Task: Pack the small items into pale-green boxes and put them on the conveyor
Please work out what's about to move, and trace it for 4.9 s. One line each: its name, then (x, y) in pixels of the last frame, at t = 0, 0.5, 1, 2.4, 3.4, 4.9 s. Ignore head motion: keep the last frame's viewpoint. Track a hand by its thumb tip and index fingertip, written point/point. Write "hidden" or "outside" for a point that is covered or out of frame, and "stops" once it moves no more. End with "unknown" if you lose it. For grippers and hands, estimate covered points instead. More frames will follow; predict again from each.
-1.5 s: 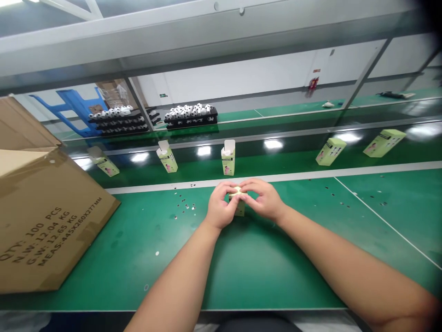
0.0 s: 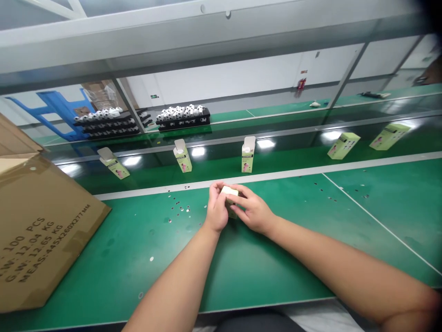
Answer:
pale-green box: (231, 198) (289, 147) (414, 132) stops
pale-green box: (248, 156) (248, 156) (260, 151) (229, 194) (225, 193) (345, 136)
pale-green box: (183, 158) (183, 158) (183, 158) (183, 158) (183, 158) (237, 204)
left hand: (224, 193)/(225, 185) (235, 194)/(233, 187) (229, 190)/(230, 185) (227, 194)/(228, 189) (225, 191)/(226, 185) (221, 190)/(234, 187)
right hand: (233, 209)/(223, 199) (292, 148)/(292, 140) (254, 159)/(261, 151) (231, 196)/(228, 191) (239, 196)/(231, 185) (244, 187)/(231, 189)

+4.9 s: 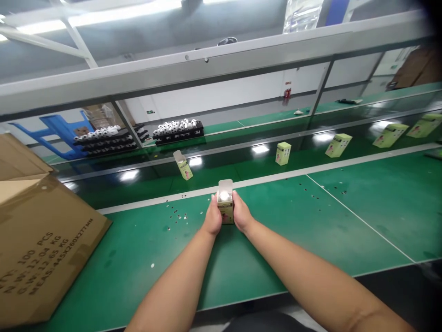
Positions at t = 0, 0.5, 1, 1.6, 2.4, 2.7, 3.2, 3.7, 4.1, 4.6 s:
pale-green box: (225, 204) (226, 207) (224, 213) (221, 215) (260, 154) (265, 150) stops
pale-green box: (184, 168) (184, 168) (184, 168) (184, 168) (184, 168) (184, 168) (196, 162) (166, 204) (197, 209) (193, 205)
left hand: (214, 195)/(226, 192) (216, 199)/(223, 203) (224, 200)/(226, 200) (222, 201)/(223, 201) (217, 199)/(221, 197) (215, 197)/(221, 198) (212, 197)/(205, 190) (217, 200)/(207, 188) (213, 201)/(218, 202) (217, 200)/(217, 192)
right hand: (234, 191)/(223, 193) (232, 199)/(230, 201) (230, 201)/(225, 200) (232, 212)/(221, 202) (265, 158)/(268, 147) (245, 156)/(250, 142) (215, 176)/(219, 168) (220, 210)/(221, 188) (224, 203)/(222, 203) (224, 204)/(224, 185)

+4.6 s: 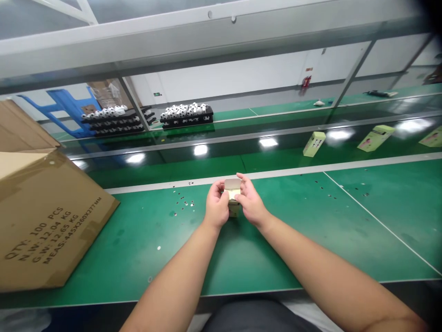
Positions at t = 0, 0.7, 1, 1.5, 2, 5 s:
pale-green box: (233, 200) (231, 205) (236, 204) (226, 193) (253, 148) (334, 127)
left hand: (228, 191)/(228, 183) (232, 195)/(231, 193) (228, 193)/(230, 193) (229, 194)/(226, 188) (233, 197)/(233, 193) (289, 172)/(297, 182)
right hand: (234, 196)/(236, 176) (236, 198)/(232, 195) (235, 200)/(229, 197) (234, 208)/(230, 194) (255, 150)/(258, 140) unknown

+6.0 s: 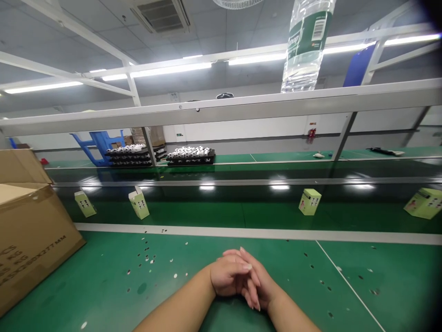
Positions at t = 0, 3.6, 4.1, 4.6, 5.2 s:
pale-green box: (139, 204) (139, 204) (202, 204) (245, 250) (243, 268)
left hand: (248, 265)/(257, 285) outside/(275, 321) (208, 204)/(188, 193) (249, 254)/(247, 238) (239, 250)/(245, 244)
right hand: (242, 246)/(226, 254) (230, 260)/(226, 256) (236, 249)/(233, 251) (257, 240)/(240, 240) (246, 251)/(242, 237)

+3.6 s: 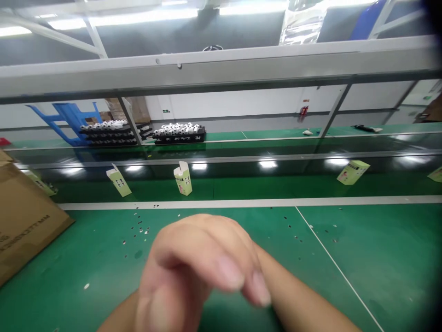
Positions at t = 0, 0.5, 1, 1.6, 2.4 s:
pale-green box: (183, 180) (193, 180) (233, 217) (231, 232) (228, 237)
right hand: (219, 226)/(215, 224) (225, 217)/(222, 219) (244, 209)/(228, 210) (233, 218)/(231, 206) (232, 225)/(227, 222)

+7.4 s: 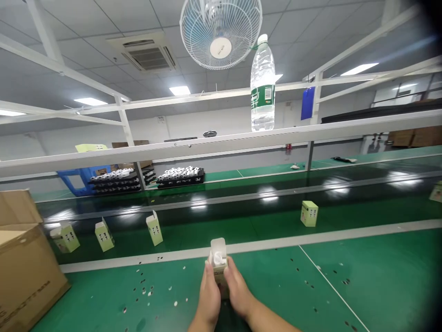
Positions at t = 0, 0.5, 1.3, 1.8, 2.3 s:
pale-green box: (219, 267) (228, 279) stops
left hand: (206, 262)/(216, 255) (225, 267)/(226, 258) (224, 267)/(228, 271) (219, 268)/(226, 270) (222, 270)/(224, 264)
right hand: (225, 268)/(216, 259) (230, 266)/(230, 261) (232, 268)/(229, 269) (230, 274)/(230, 272) (232, 284)/(228, 272)

